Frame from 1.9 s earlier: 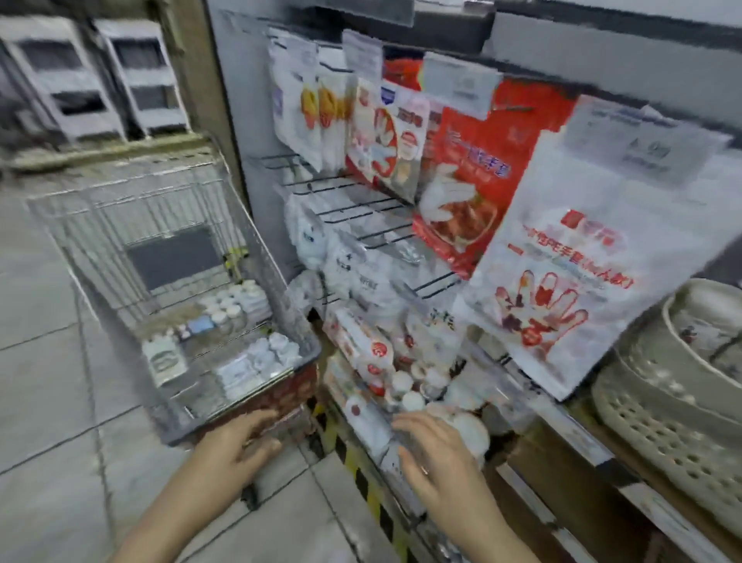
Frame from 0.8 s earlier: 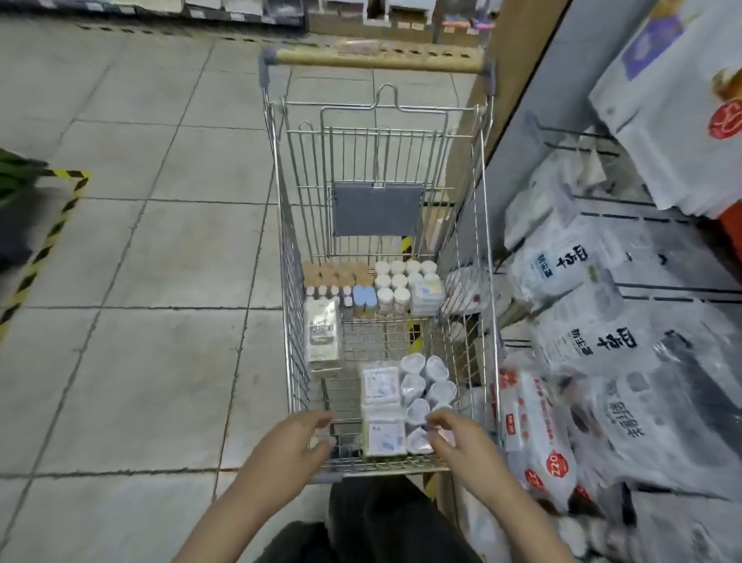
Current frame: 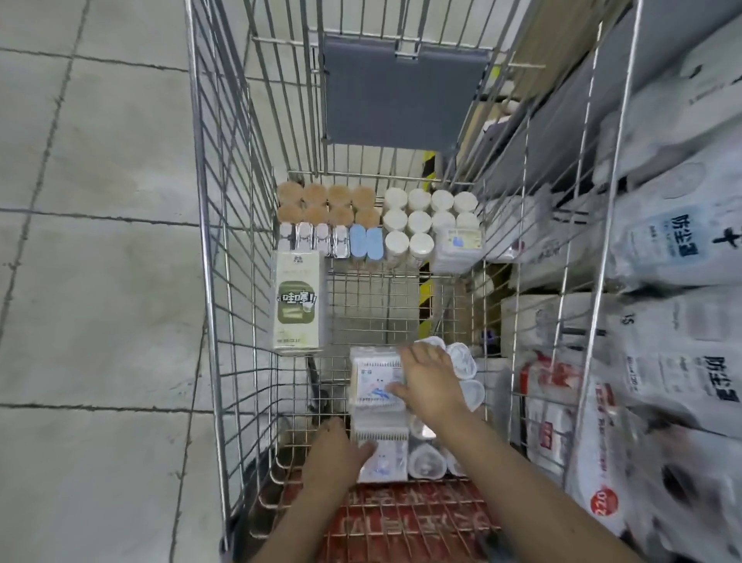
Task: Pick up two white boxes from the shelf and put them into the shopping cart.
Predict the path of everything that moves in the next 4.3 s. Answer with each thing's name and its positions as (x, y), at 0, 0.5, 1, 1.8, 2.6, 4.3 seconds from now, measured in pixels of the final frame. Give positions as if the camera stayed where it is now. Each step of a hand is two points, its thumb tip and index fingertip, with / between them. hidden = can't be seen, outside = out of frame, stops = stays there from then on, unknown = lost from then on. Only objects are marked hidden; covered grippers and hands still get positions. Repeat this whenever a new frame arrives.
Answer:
white cotton swab pack: (381, 455) (370, 452) (339, 442) hidden hidden hidden
white cotton swab pack: (378, 378) (376, 381) (403, 377) outside hidden hidden
left hand: (376, 441)/(351, 430) (368, 443)/(353, 442) (341, 427)/(328, 422) outside unknown
right hand: (385, 378)/(397, 339) (381, 396)/(393, 354) (406, 393)/(419, 367) outside unknown

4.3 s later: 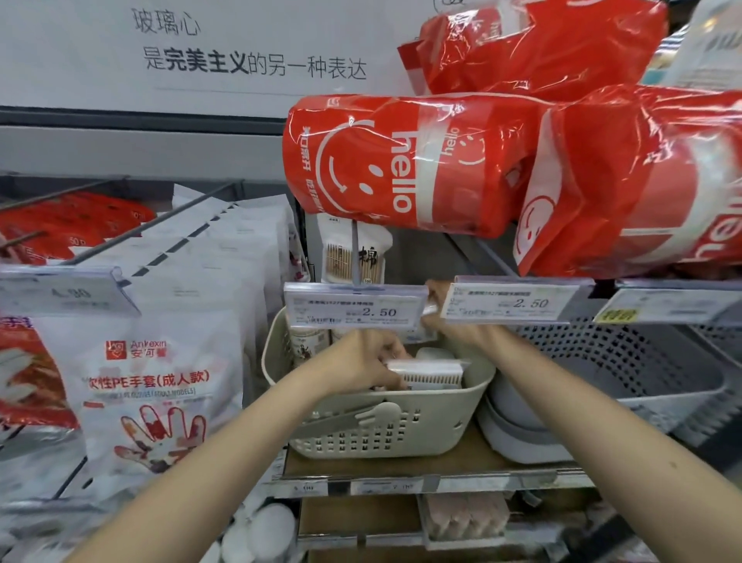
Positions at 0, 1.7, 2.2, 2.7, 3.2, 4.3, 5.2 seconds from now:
white cotton swab pack: (425, 373) (398, 368) stops
white cotton swab pack: (430, 309) (438, 368) (434, 372) stops
left hand: (405, 384)/(408, 367) (385, 355)/(392, 352) (220, 547)/(227, 499) outside outside outside outside
right hand: (421, 319)/(424, 314) (424, 331)/(422, 324) (314, 505)/(294, 466) outside outside outside outside

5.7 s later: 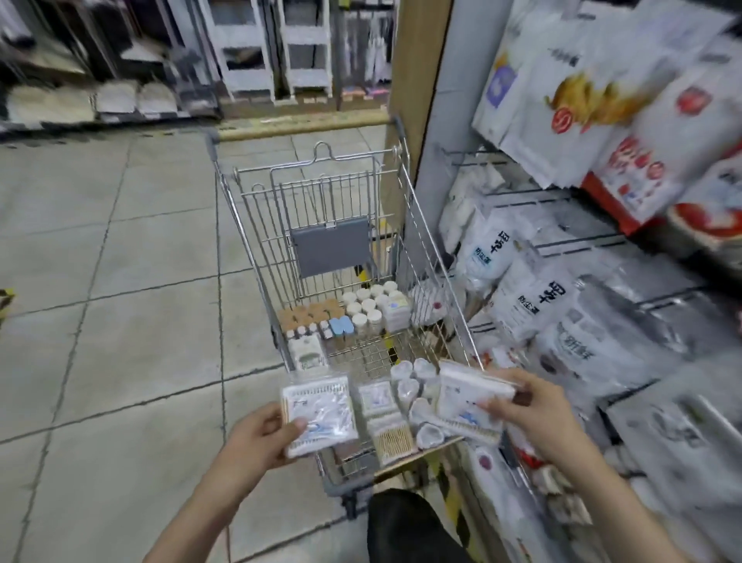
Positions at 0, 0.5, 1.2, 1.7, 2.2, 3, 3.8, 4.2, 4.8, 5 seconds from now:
white cotton swab pack: (319, 412) (405, 425) outside hidden hidden hidden hidden outside hidden outside
white cotton swab pack: (472, 402) (620, 516) hidden hidden hidden hidden hidden hidden hidden hidden
left hand: (304, 422)/(308, 414) (388, 434)/(393, 407) outside unknown
right hand: (480, 409)/(483, 389) (632, 508)/(628, 479) unknown

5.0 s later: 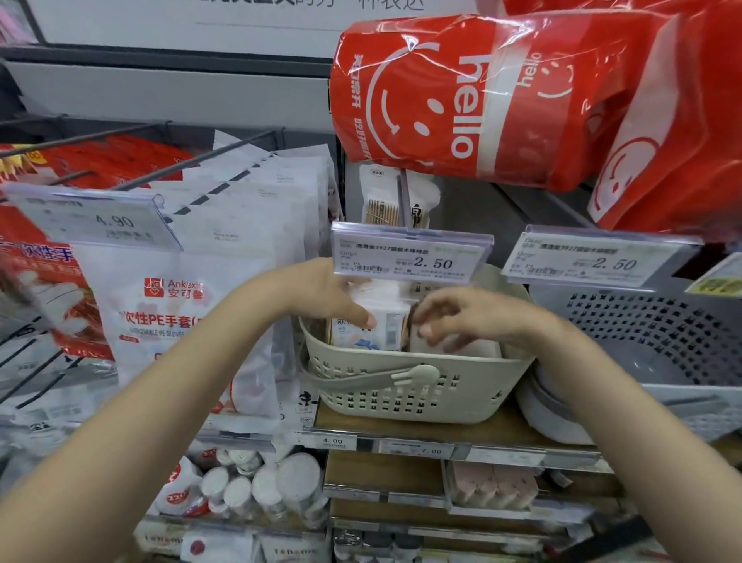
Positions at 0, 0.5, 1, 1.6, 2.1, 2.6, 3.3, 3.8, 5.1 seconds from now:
white cotton swab pack: (348, 332) (345, 335) (344, 338) (357, 342) (377, 336) (376, 337) (376, 337) (334, 332) hidden
left hand: (378, 328)/(385, 283) (374, 341)/(368, 311) (376, 341)/(372, 309) (387, 332)/(387, 297) (371, 342)/(375, 322) (356, 341)/(367, 330) (361, 345)/(365, 334) (376, 301)/(362, 329) (368, 346)/(379, 347)
right hand: (418, 336)/(406, 323) (423, 364)/(430, 369) (436, 360)/(441, 364) (458, 362)/(451, 367) (397, 348)/(395, 345) (399, 345)/(393, 335) (396, 336)/(378, 327) (395, 340)/(397, 308) (400, 302)/(394, 277)

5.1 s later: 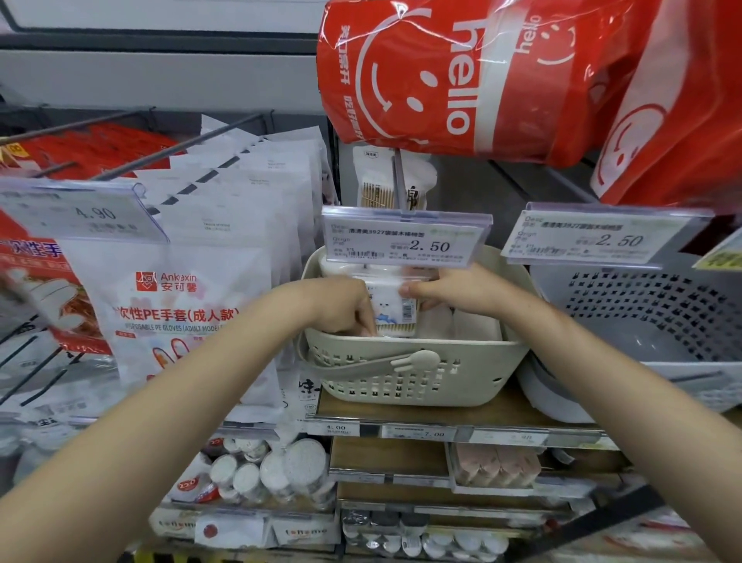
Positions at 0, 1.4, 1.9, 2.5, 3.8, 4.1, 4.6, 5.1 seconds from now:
white cotton swab pack: (388, 305) (381, 313) (362, 321) (354, 327) stops
left hand: (367, 332)/(379, 334) (358, 296)/(349, 308) (346, 342)/(342, 343) (200, 479)/(217, 446) outside outside outside outside
right hand: (398, 287)/(392, 261) (400, 298)/(395, 279) (375, 336)/(390, 310) (293, 436)/(286, 413) outside outside outside outside

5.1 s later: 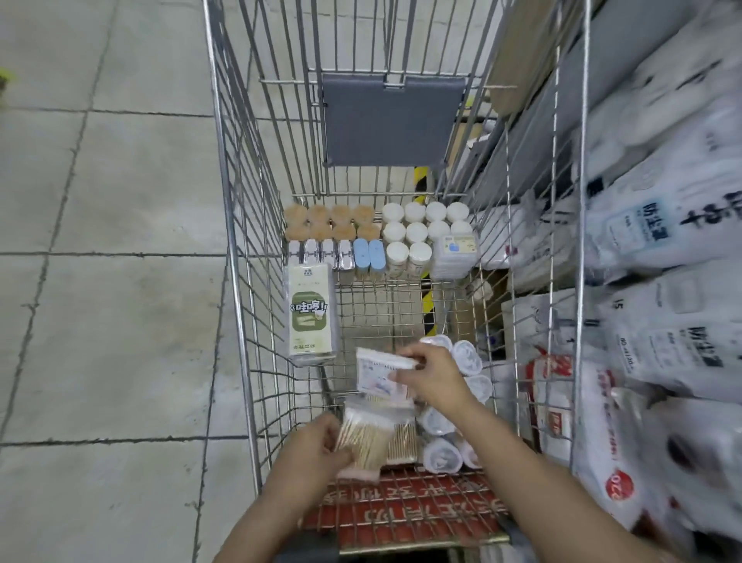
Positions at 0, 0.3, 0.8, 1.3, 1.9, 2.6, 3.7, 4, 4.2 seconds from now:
clear pack of wooden cotton swabs: (365, 440) (315, 497) outside hidden hidden hidden hidden hidden hidden
white cotton swab pack: (385, 375) (455, 431) hidden hidden hidden hidden hidden hidden hidden
left hand: (355, 446)/(347, 443) (304, 516)/(303, 484) outside unknown
right hand: (392, 378)/(394, 359) (461, 419)/(455, 398) outside unknown

